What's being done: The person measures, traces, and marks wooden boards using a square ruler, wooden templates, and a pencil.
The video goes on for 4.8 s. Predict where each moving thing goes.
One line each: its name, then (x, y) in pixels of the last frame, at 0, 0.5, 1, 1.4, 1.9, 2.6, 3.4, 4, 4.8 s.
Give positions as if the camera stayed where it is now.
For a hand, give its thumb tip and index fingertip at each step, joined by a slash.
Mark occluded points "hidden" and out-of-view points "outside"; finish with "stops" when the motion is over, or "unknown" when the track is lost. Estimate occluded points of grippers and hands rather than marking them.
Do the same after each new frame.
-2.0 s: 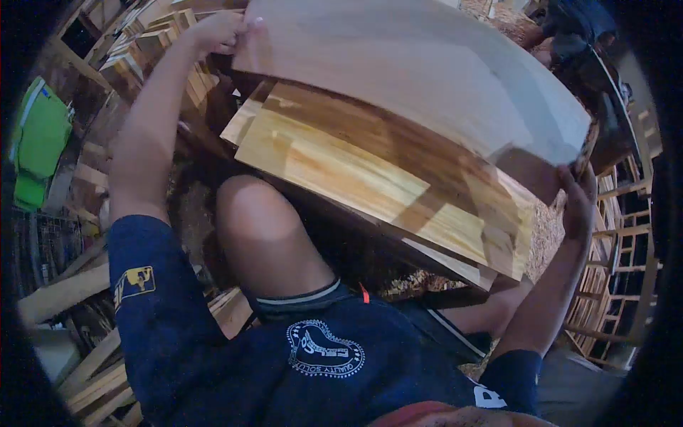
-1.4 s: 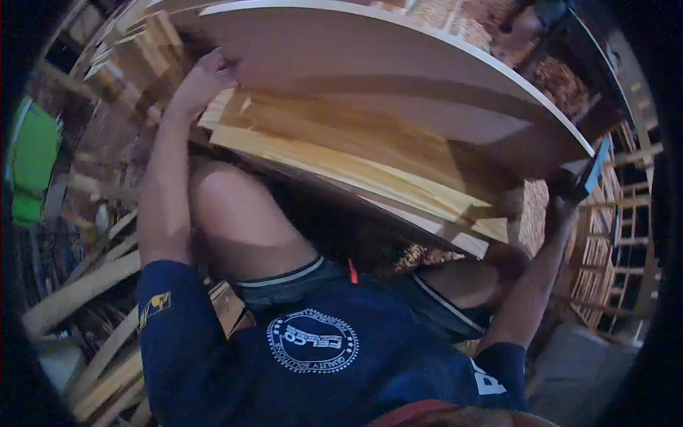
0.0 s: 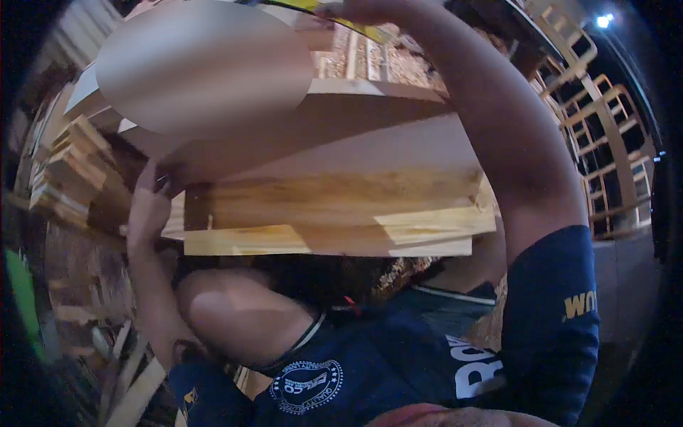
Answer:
large pale wooden template board: (309, 133) (298, 128) (350, 110) (344, 132) (300, 126) (316, 137) (290, 106) (343, 113) (337, 107)
yellow try square ruler: (320, 11) outside stops
short yellow pencil: hidden hidden (480, 169) (485, 175) (482, 170) (473, 162) (486, 159) (497, 157) (467, 164)
yellow-grained wooden board: (331, 211) (331, 211) (331, 211) (331, 211) (331, 211) (333, 216) (389, 210) stops
left hand: (170, 177)/(170, 155) (156, 172)/(143, 157) (136, 182)/(130, 164) (145, 187)/(138, 171) (150, 174)/(143, 166) (122, 212)/(120, 198) (118, 205)/(116, 195) (111, 209)/(110, 205) (120, 208)/(117, 206)
right hand: (328, 12)/outside (558, 150)/(558, 144) (476, 163)/(473, 154) (483, 170)/(476, 154) (474, 168)/(468, 159) (463, 155)/(459, 153) (498, 166)/(503, 127) (486, 154)/(475, 157) (471, 162)/(467, 159)

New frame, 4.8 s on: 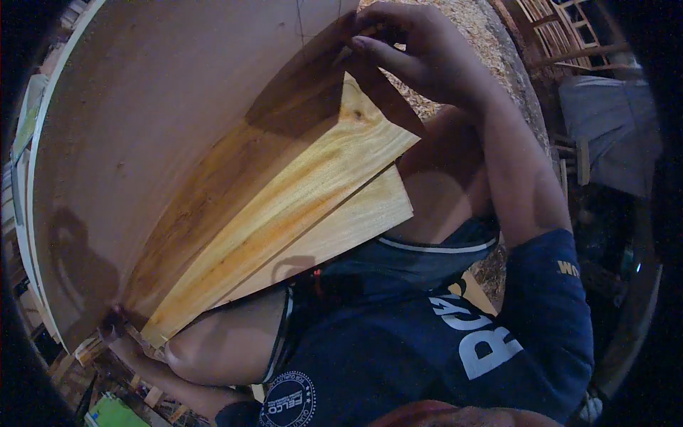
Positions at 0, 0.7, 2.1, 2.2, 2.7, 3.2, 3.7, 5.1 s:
large pale wooden template board: (160, 101) (163, 98) (167, 93) (168, 92) (164, 94) (173, 91) (177, 86) hidden
short yellow pencil: (357, 47) (377, 39) (378, 35) (380, 35) hidden hidden hidden hidden
right hand: (361, 41)/(356, 37) (368, 42)/(365, 35) (360, 50)/(355, 36) (363, 48)/(360, 33) (403, 1)/(389, 1) (370, 42)/(328, 21) (375, 42)/(334, 23) unknown

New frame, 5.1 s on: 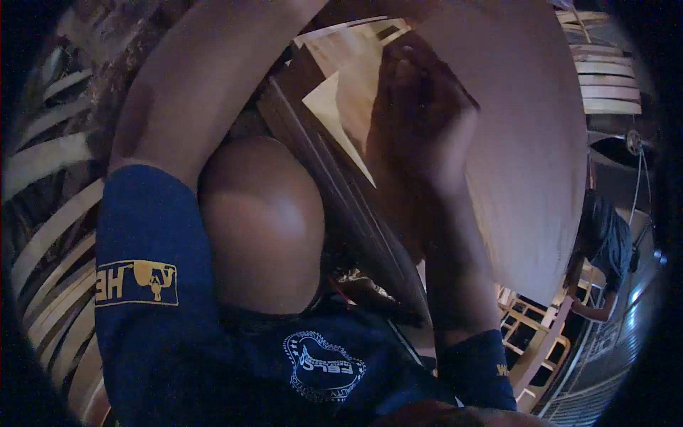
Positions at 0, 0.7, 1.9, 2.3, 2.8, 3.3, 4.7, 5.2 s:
large pale wooden template board: hidden (539, 137) (542, 138) (537, 138) (532, 127) hidden (534, 123) (533, 57)
short yellow pencil: hidden (389, 37) (391, 40) (387, 45) (425, 109) hidden hidden hidden

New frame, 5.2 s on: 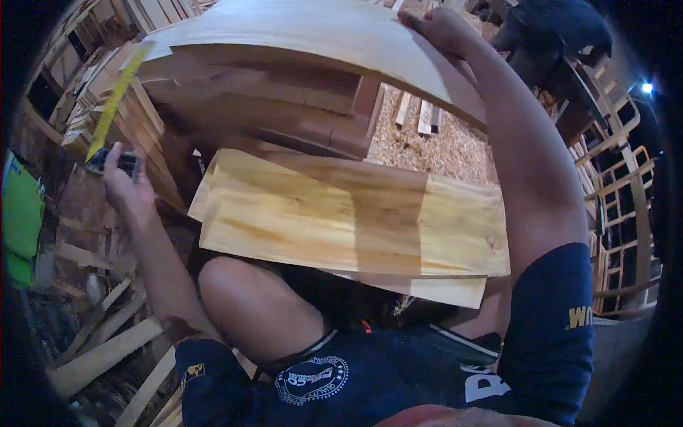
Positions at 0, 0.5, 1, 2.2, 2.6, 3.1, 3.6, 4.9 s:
large pale wooden template board: (320, 32) (347, 36) (384, 44) stops
yellow try square ruler: (113, 109) (295, 163) (482, 237) hidden (485, 248) (486, 245) (485, 244) hidden
short yellow pencil: hidden hidden hidden hidden (509, 228) (505, 225) (505, 224) (497, 243)

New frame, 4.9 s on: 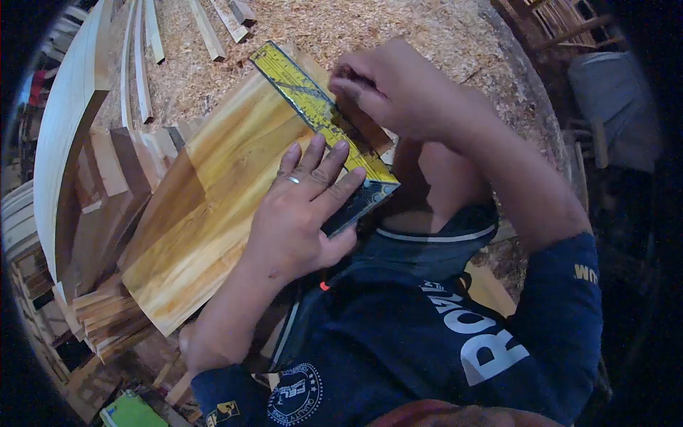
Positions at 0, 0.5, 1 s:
short yellow pencil: (337, 99) (291, 50) (301, 63)
right hand: (331, 84)/(338, 81) (286, 40)/(299, 37) (297, 46)/(314, 44)

